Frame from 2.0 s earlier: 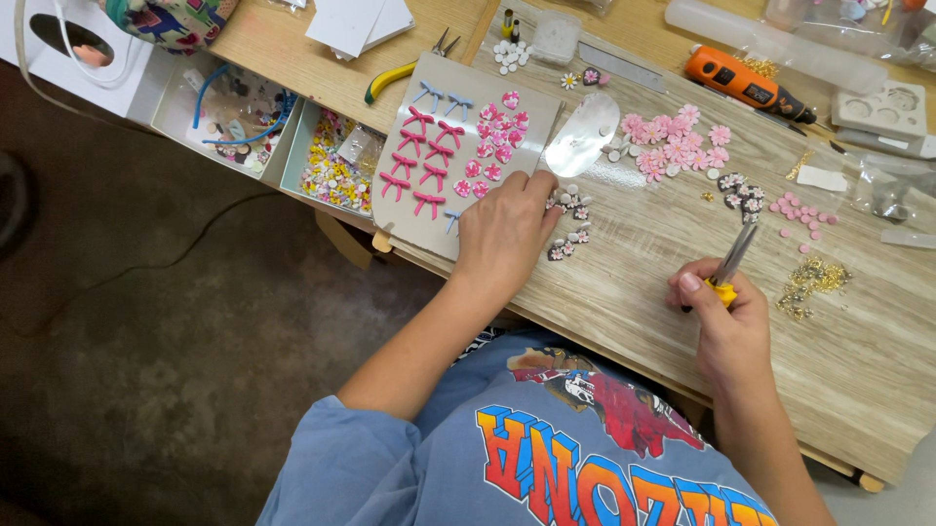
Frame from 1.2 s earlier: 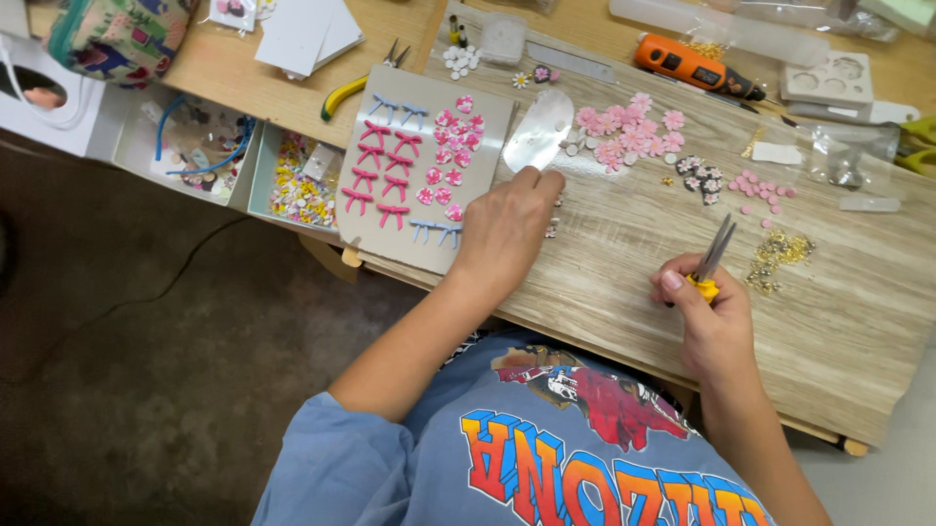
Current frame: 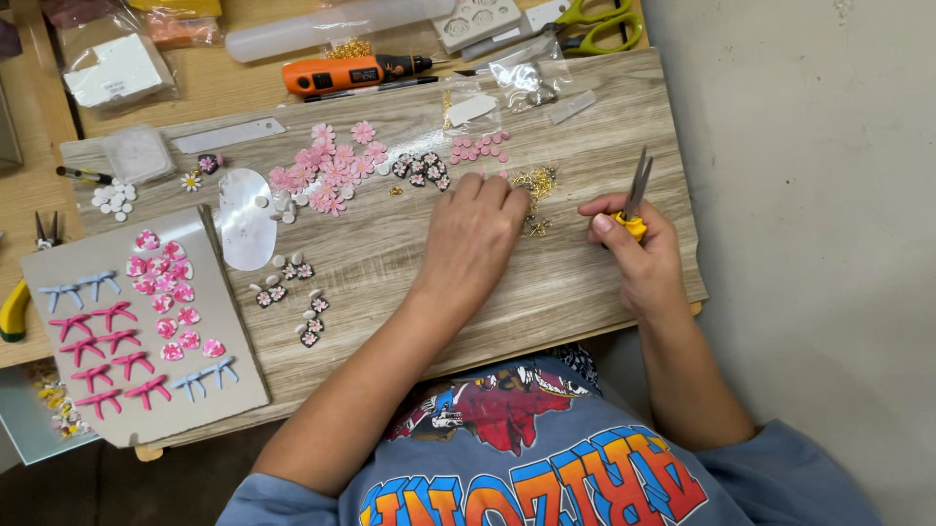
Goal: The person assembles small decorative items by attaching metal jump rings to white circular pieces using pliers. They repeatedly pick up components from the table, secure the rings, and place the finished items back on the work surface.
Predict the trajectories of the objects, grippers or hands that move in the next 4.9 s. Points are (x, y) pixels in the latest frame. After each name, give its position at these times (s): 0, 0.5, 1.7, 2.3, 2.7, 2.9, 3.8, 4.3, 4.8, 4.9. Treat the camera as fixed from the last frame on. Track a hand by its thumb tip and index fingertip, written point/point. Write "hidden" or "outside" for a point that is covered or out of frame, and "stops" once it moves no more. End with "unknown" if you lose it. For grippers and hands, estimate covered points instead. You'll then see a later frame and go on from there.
yellow-handled needle-nose pliers: (630, 216) (635, 217) (596, 241) (495, 282) (489, 315) (484, 304) (489, 300) (527, 278) stops
small metal jump ring: hidden hidden (517, 202) (430, 264) (415, 294) (409, 284) (434, 277) (477, 251) stops
left hand: (515, 208)/(517, 203) (528, 204)/(530, 205) (515, 210)/(513, 207) (415, 273)/(419, 263) (397, 309)/(398, 298) (385, 306)/(387, 296) (420, 288)/(420, 286) (417, 265)/(420, 285) (447, 280)/(425, 280) (446, 281)/(429, 269)
right hand: (593, 218)/(587, 205) (599, 217)/(590, 205) (560, 234)/(557, 224) (467, 287)/(471, 284) (467, 340)/(491, 353) (455, 332)/(459, 335) (460, 302)/(466, 309) (500, 274)/(505, 281) stops

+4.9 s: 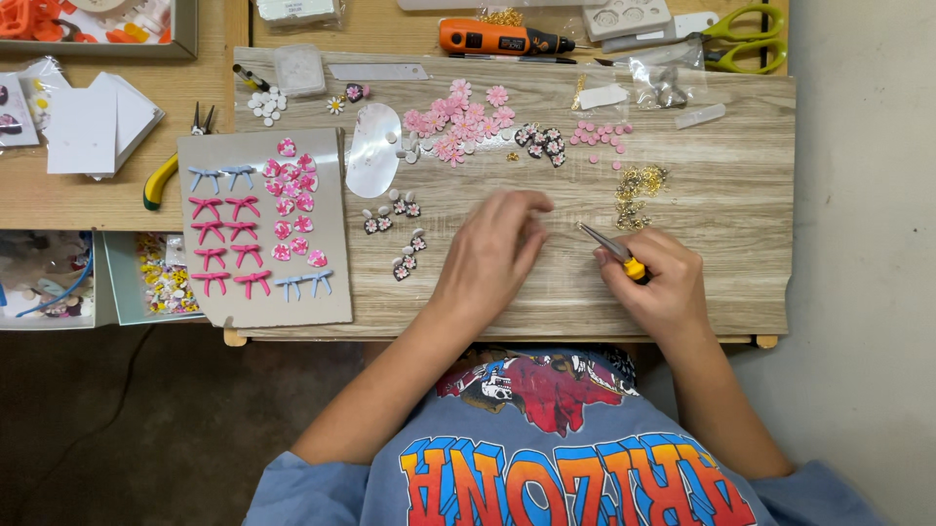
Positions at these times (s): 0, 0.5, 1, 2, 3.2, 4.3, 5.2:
yellow-handled needle-nose pliers: (626, 262) (622, 258) (623, 260) (622, 212) (629, 240) (596, 269) (592, 267)
black charm with pink flower: hidden hidden hidden hidden (528, 215) (536, 233) (536, 235)
small metal jump ring: (578, 224) (569, 219) (570, 223) (574, 172) (581, 192) (548, 229) (540, 227)
left hand: (557, 243)/(542, 228) (550, 236)/(543, 222) (553, 240)/(536, 236) (535, 149)/(536, 134) (514, 217)/(538, 195) (525, 224)/(542, 221) (532, 244)/(529, 224)
right hand: (600, 255)/(607, 261) (600, 254)/(612, 265) (601, 258)/(609, 265) (601, 215)/(610, 224) (606, 239)/(615, 254) (567, 281)/(586, 309) (564, 275)/(577, 296)

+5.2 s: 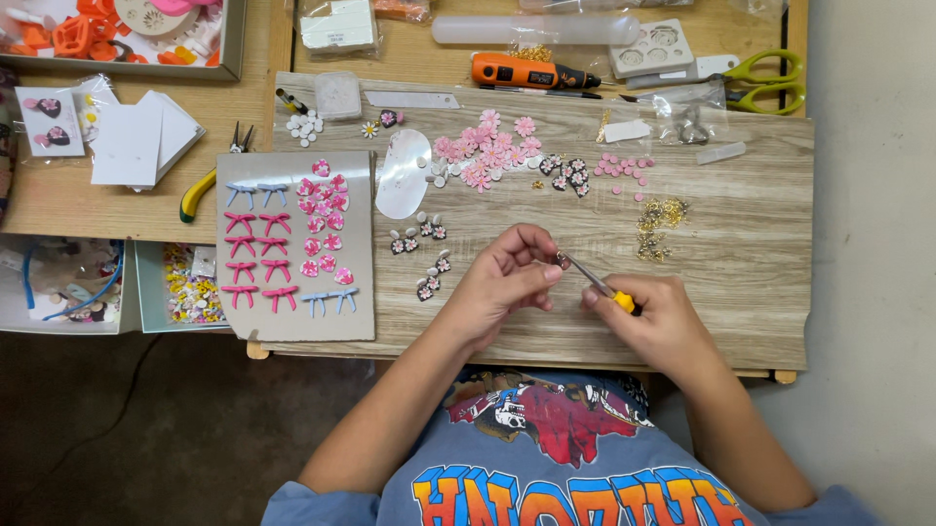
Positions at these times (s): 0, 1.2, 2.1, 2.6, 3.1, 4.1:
yellow-handled needle-nose pliers: (614, 295) (611, 283) (555, 215) (622, 274) (643, 289) (629, 290)
black charm with pink flower: (562, 262) (558, 268) (499, 207) (571, 254) (593, 266) (577, 269)
white circular stud piece: hidden hidden hidden (534, 242) (557, 253) (532, 227)
left hand: (557, 270)/(554, 250) (553, 273)/(547, 265) (443, 170)/(445, 164) (529, 238)/(543, 233) (548, 246)/(561, 244) (524, 223)/(526, 215)
right hand: (586, 301)/(599, 323) (588, 272)/(594, 265) (545, 209)/(543, 210) (596, 266)/(595, 266) (614, 278)/(613, 282) (603, 279)/(603, 283)

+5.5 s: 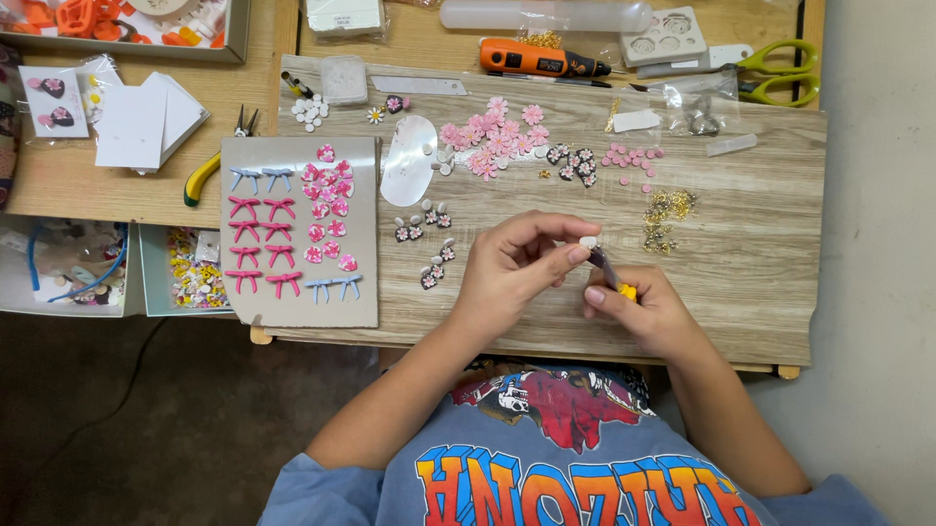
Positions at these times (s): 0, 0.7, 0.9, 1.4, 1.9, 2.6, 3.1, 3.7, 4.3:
black charm with pink flower: (597, 257) (586, 256) (585, 257) (584, 264) (574, 262) (585, 276) (596, 270) (596, 264) (601, 260)
white circular stud piece: (588, 243) (578, 243) (576, 242) (572, 253) (566, 252) (579, 276) (591, 271) stops
left hand: (583, 252)/(586, 226) (570, 244)/(581, 232) (568, 243)/(576, 229) (564, 252)/(571, 240) (565, 252)/(565, 237) (573, 276)/(573, 265) (582, 277)/(581, 267) (582, 271)/(576, 268) (586, 275)/(581, 256)
right hand: (587, 291)/(589, 315) (589, 306)/(590, 337) (587, 305)/(587, 336) (587, 310)/(587, 344) (583, 289)/(598, 313) (602, 267)/(610, 273) stops

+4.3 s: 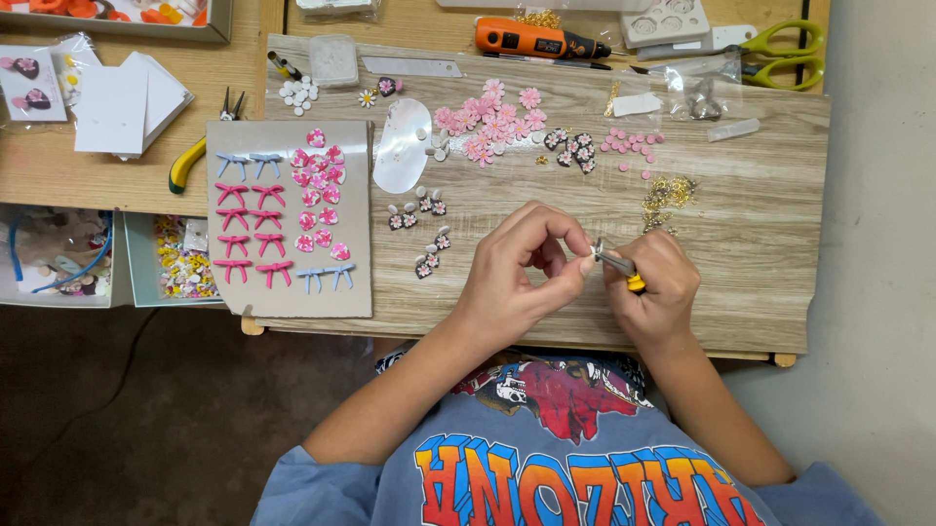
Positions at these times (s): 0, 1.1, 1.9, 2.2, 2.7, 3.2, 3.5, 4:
yellow-handled needle-nose pliers: (630, 273) (625, 259) (632, 242) (605, 253) (603, 259) (603, 257) (624, 247) (627, 250)
black charm with pink flower: (600, 248) (561, 243) (562, 253) (563, 249) (561, 255) (561, 251) (562, 246) hidden
white circular stud piece: (592, 253) (558, 228) (566, 237) (565, 235) (564, 241) (566, 239) (567, 238) (575, 244)
left hand: (585, 264)/(580, 245) (549, 230)/(559, 223) (558, 239)/(570, 234) (558, 236)/(572, 229) (554, 241)/(566, 235) (558, 236)/(574, 226) (563, 237)/(573, 219) (570, 244)/(573, 234)
right hand: (605, 252)/(606, 264) (594, 249)/(588, 241) (589, 241)/(590, 230) (563, 259)/(570, 253) (567, 267)/(572, 260) (563, 264)/(570, 259) (575, 250)/(578, 236) (577, 247)/(588, 238)

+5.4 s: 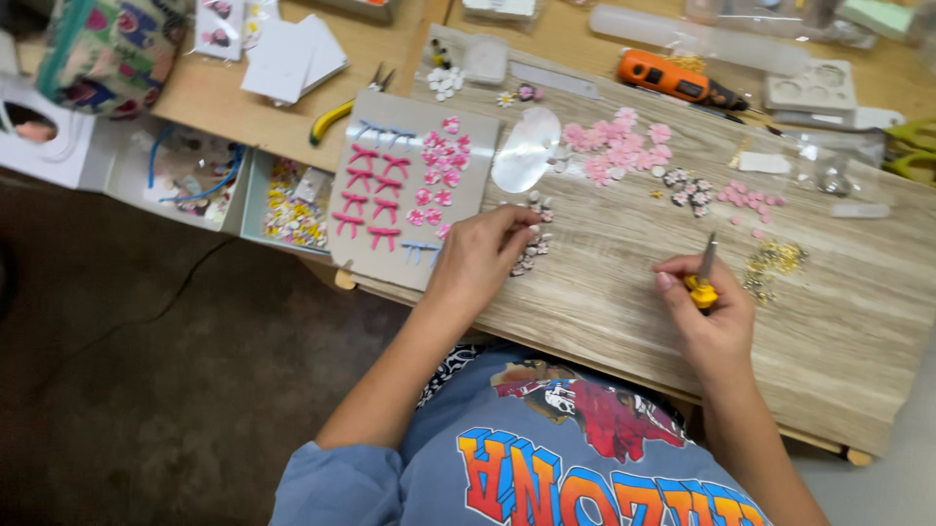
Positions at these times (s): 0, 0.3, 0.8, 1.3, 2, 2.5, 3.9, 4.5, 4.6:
yellow-handled needle-nose pliers: (702, 283) (707, 281) (755, 287) (838, 304) (867, 322) (869, 325) (753, 315) stops
left hand: (529, 235)/(536, 221) (529, 228)/(531, 215) (597, 238)/(576, 243) (716, 261)/(715, 260) (781, 267)/(776, 269) (787, 261)/(784, 266) (678, 296)/(683, 304) (676, 295)/(674, 302) (686, 286)/(685, 295)
right hand: (657, 275)/(659, 265) (670, 271)/(670, 268) (716, 275)/(715, 268) (802, 285)/(804, 276) (831, 299)/(834, 291) (832, 301)/(834, 293) (744, 290)/(745, 274) (743, 292)/(744, 277) (736, 292)/(739, 278)

